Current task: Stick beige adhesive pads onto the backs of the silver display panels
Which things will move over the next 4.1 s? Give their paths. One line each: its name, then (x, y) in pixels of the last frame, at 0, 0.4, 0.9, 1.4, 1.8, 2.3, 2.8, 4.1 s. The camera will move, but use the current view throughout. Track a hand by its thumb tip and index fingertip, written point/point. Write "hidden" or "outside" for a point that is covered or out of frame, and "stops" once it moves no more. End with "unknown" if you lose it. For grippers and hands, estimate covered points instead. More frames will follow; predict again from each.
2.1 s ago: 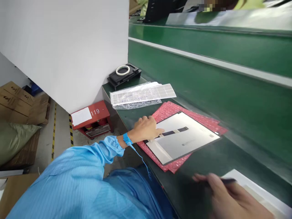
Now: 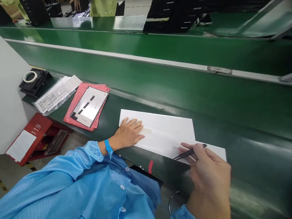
black tweezers: (188, 153) (169, 126) (150, 123) (152, 122) (185, 128) (172, 128) (173, 128) (212, 124)
beige adhesive pad: (148, 131) (148, 131) (148, 131) (148, 131) (148, 131) (148, 131) (148, 131) (186, 121)
left hand: (144, 137)/(142, 129) (146, 136)/(144, 127) (143, 127)/(141, 128) (142, 127)/(141, 128) (144, 139)/(145, 129) (145, 142)/(147, 131) (145, 141)/(147, 131) (141, 119)/(140, 112)
right hand: (190, 143)/(187, 147) (167, 121)/(169, 124) (154, 119)/(151, 120) (155, 120)/(150, 121) (180, 123)/(183, 125) (167, 126)/(172, 127) (167, 127)/(172, 128) (223, 119)/(212, 121)

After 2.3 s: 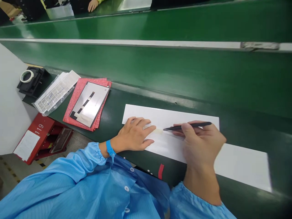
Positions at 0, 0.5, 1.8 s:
black tweezers: (187, 126) (187, 126) (244, 120)
beige adhesive pad: (158, 131) (158, 131) (207, 118)
left hand: (152, 142)/(154, 129) (153, 141)/(155, 129) (148, 116)/(147, 108)
right hand: (180, 124)/(187, 125) (180, 125)/(187, 125) (265, 114)/(244, 115)

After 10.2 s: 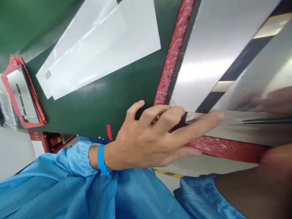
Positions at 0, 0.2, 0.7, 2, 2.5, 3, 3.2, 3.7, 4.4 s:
black tweezers: hidden hidden hidden hidden hidden (76, 64) (65, 66) (59, 73) (56, 74)
silver display panel on pink bubble wrap: (246, 67) (269, 57) (269, 57) (32, 82) (48, 100) stops
beige adhesive pad: (226, 120) (225, 120) (209, 122) hidden hidden hidden hidden hidden hidden
left hand: (202, 150)/(217, 115) (196, 155)/(214, 114) (178, 158)/(190, 121) (29, 120)/(31, 117) (37, 118)/(37, 119) (72, 97)/(69, 92) (74, 98)/(69, 93) stops

